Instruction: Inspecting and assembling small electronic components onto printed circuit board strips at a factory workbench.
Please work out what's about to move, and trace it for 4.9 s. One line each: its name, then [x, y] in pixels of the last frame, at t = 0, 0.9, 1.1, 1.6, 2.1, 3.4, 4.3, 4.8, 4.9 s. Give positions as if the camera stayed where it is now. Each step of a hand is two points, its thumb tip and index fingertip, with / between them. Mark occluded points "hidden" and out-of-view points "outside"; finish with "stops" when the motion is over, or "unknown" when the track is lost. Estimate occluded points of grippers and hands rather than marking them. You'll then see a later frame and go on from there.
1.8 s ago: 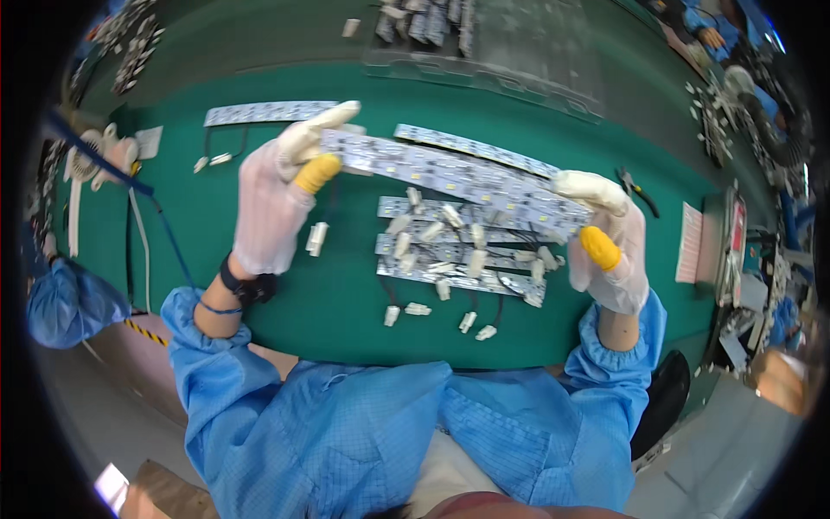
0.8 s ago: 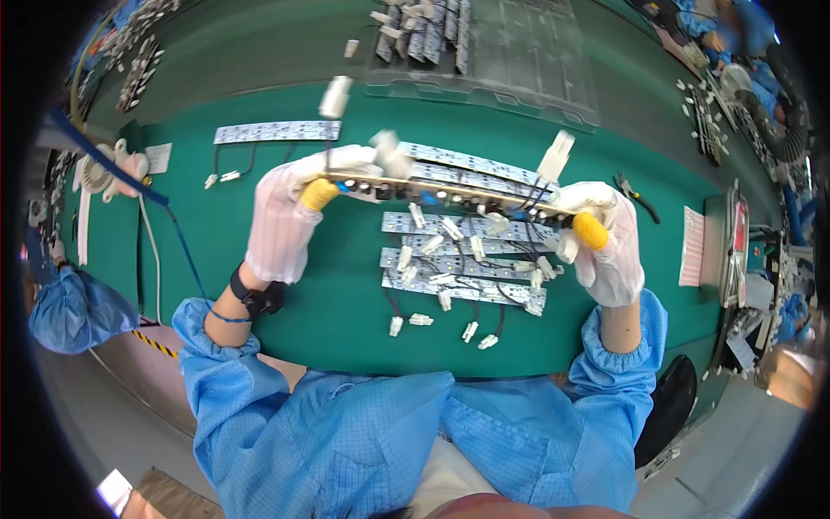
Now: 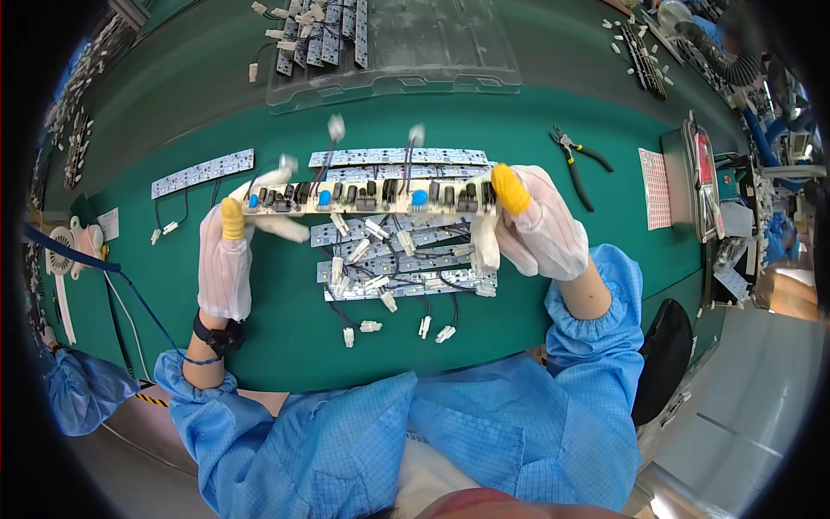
white LED circuit board strip with wires: [370, 196] [203, 158] [199, 167] stops
white LED circuit board strip with wires: [399, 157] [399, 157] [399, 157] [382, 183] [366, 196] [358, 212] [368, 206] [376, 193] [379, 181]
left hand: [230, 198]/[277, 186] [142, 158]/[158, 154] [140, 160]/[138, 147] [226, 260]/[271, 145] [306, 253]/[291, 194] [291, 266]/[277, 205] [275, 261]/[280, 207] [266, 271]/[263, 168] [247, 201]/[224, 130]
right hand: [530, 196]/[474, 211] [496, 160]/[478, 120] [491, 151]/[486, 110] [516, 190]/[510, 143] [494, 197]/[476, 123] [530, 197]/[492, 139] [515, 185]/[475, 164] [534, 174]/[477, 146] [565, 185]/[489, 140]

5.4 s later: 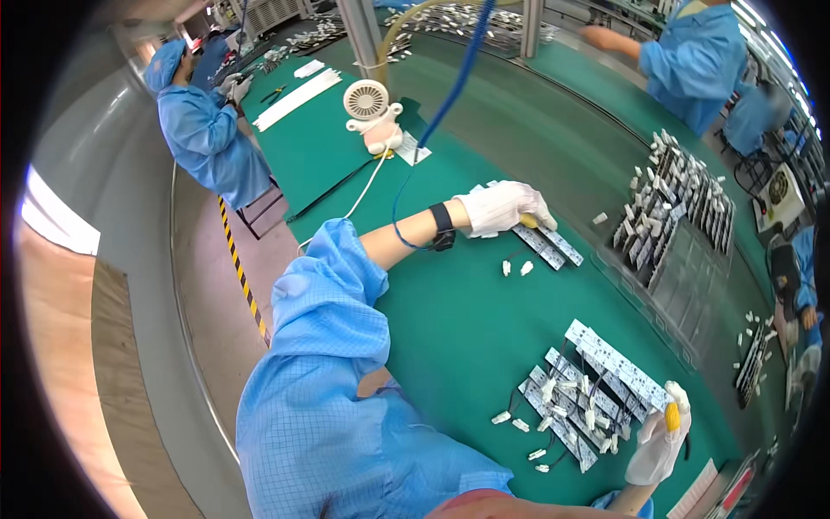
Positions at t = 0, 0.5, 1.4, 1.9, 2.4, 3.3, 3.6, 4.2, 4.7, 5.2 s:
white LED circuit board strip with wires: [551, 235] [531, 229] [521, 236] [512, 226] stops
white LED circuit board strip with wires: [620, 365] [616, 365] [612, 367] [601, 357] [624, 357] [627, 356] [629, 357] [639, 356] [635, 355] [632, 346]
left hand: [523, 217]/[549, 227] [511, 221]/[527, 218] [496, 225]/[514, 222] [514, 241]/[543, 231] [582, 335]/[605, 294] [583, 336]/[603, 306] [585, 338]/[604, 306] [596, 338]/[620, 310] [591, 332]/[611, 303] [477, 41]/[497, 49]
right hand: [680, 421]/[674, 383] [680, 424]/[671, 379] [668, 408]/[657, 383] [672, 394]/[649, 371] [681, 416]/[674, 373] [682, 414]/[678, 374] [684, 414]/[676, 373] [690, 407]/[677, 372] [694, 410]/[672, 374] [688, 402]/[676, 367]

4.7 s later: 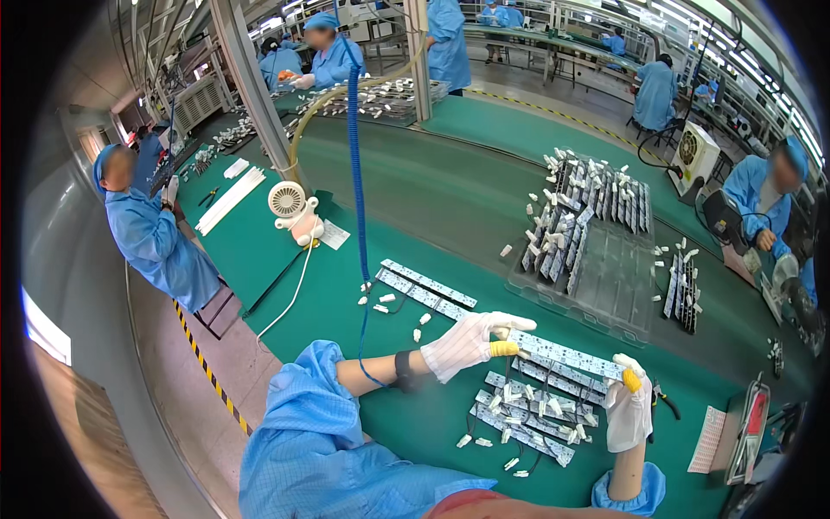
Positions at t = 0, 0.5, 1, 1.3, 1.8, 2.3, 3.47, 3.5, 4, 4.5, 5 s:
white LED circuit board strip with wires: [568, 356] [565, 348] [568, 352] [550, 344] [537, 349] [530, 346] [533, 343] [535, 343] [547, 307] [544, 307] [540, 317]
bunch of wired circuit board strips: [682, 288] [682, 288] [682, 288] [682, 288] [682, 288] [669, 269] [691, 267] [698, 271] [650, 277] [559, 350] [558, 361]
left hand: [517, 349]/[530, 320] [363, 130]/[382, 131] [394, 125]/[405, 118] [508, 343]/[518, 295] [481, 321]/[489, 309] [484, 326]/[486, 315] [498, 333]/[511, 318] [500, 332]/[512, 318] [459, 288]/[485, 284] [456, 284]/[482, 281] [463, 288]/[486, 283]
right hand: [647, 380]/[618, 357] [639, 375]/[619, 350] [643, 380]/[620, 354] [627, 362]/[607, 352] [671, 310]/[696, 289] [668, 282]/[679, 251] [702, 288]/[701, 265] [707, 292]/[706, 269] [668, 306]/[660, 281] [575, 373]/[551, 345] [563, 389]/[539, 359]

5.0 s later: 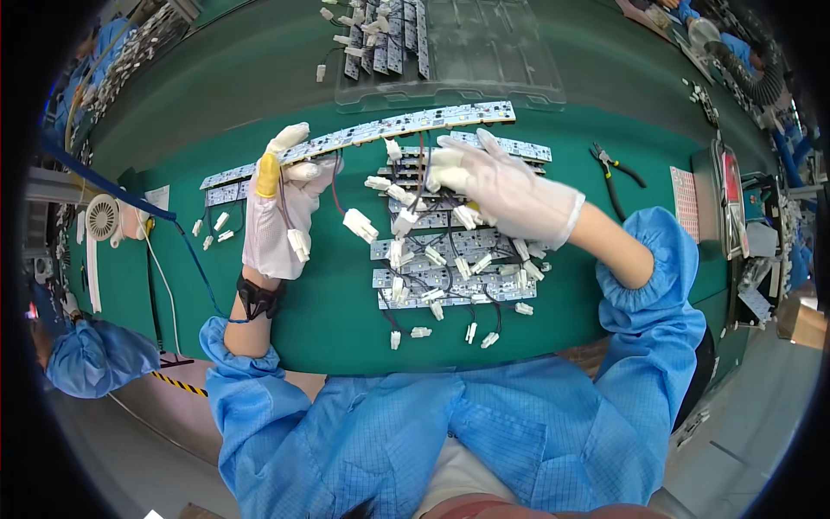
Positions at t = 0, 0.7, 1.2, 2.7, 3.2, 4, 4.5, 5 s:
white LED circuit board strip with wires: [396, 125] [404, 122] [444, 145] [452, 178] [459, 182] [440, 187] stops
bunch of wired circuit board strips: [454, 169] [462, 174] [465, 188] [444, 162] stops
left hand: [265, 153]/[301, 125] [257, 167]/[302, 129] [307, 164]/[353, 143] [382, 217]/[373, 161] [384, 221]/[378, 163] [354, 232]/[350, 169] [352, 231]/[340, 178] [351, 236]/[344, 180]
right hand: [484, 199]/[430, 177] [556, 184]/[568, 127] [463, 204]/[421, 177] [590, 192]/[539, 150] [592, 200]/[545, 150] [569, 180]/[543, 142] [576, 187]/[543, 148] [571, 174]/[549, 143]

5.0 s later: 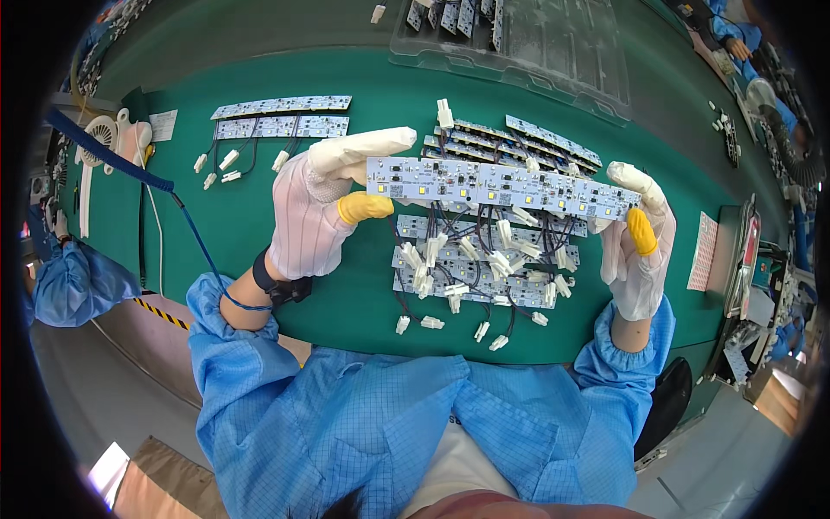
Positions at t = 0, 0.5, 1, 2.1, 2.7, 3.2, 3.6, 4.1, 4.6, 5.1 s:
white LED circuit board strip with wires: [503, 186] [504, 186] [502, 188] [502, 197] [504, 198] [501, 196] [504, 189] [515, 188] [517, 177] [525, 174]
left hand: [394, 213]/[394, 143] [400, 227]/[390, 144] [390, 213]/[383, 132] [377, 213]/[369, 136] [376, 207]/[363, 131] [367, 211]/[361, 137] [395, 209]/[394, 135] [420, 211]/[417, 140] [424, 216]/[422, 137] [431, 204]/[426, 136]
right hand: [638, 208]/[618, 165] [658, 234]/[614, 171] [653, 245]/[612, 172] [643, 238]/[617, 177] [633, 237]/[612, 189] [633, 235]/[605, 183] [645, 236]/[612, 175] [661, 253]/[612, 177] [662, 236]/[618, 163] [657, 235]/[618, 164]

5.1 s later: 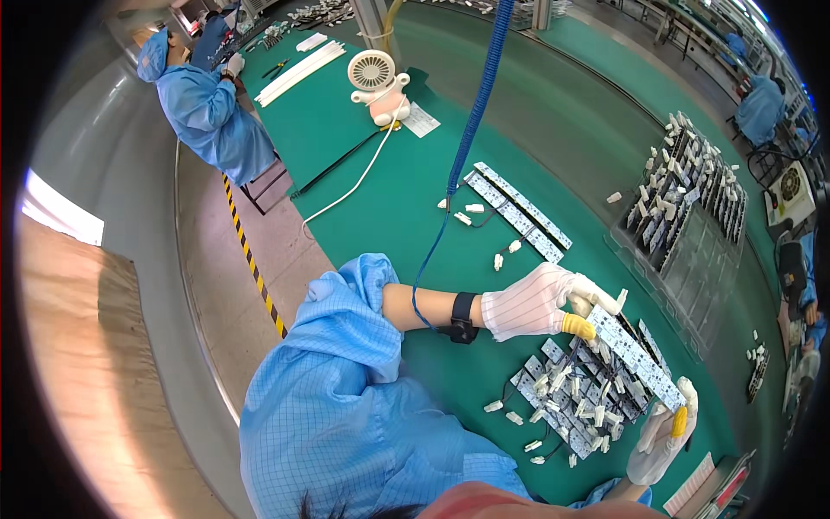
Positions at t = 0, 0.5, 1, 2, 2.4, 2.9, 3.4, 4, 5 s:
white LED circuit board strip with wires: [638, 358] [637, 358] [636, 357] [616, 286] [620, 319] [632, 277] [638, 273] [651, 292] [658, 292]
small bunch of wired circuit board strips: [757, 372] [757, 372] [757, 372] [757, 372] [757, 354] [754, 326] [663, 333] [634, 338] [635, 361]
left hand: [591, 344]/[610, 305] [592, 344]/[609, 306] [586, 340]/[609, 302] [559, 234]/[570, 224] [576, 251]/[576, 248] [561, 223]/[571, 218] [557, 219]/[577, 221] [581, 243]/[604, 244] [584, 240]/[603, 243]
right hand: [683, 429]/[682, 381] [684, 427]/[686, 381] [684, 428]/[681, 384] [733, 376]/[759, 375] [734, 366]/[759, 359] [739, 346]/[747, 334] [661, 353]/[677, 312] [631, 341]/[648, 310] [630, 497]/[629, 494]

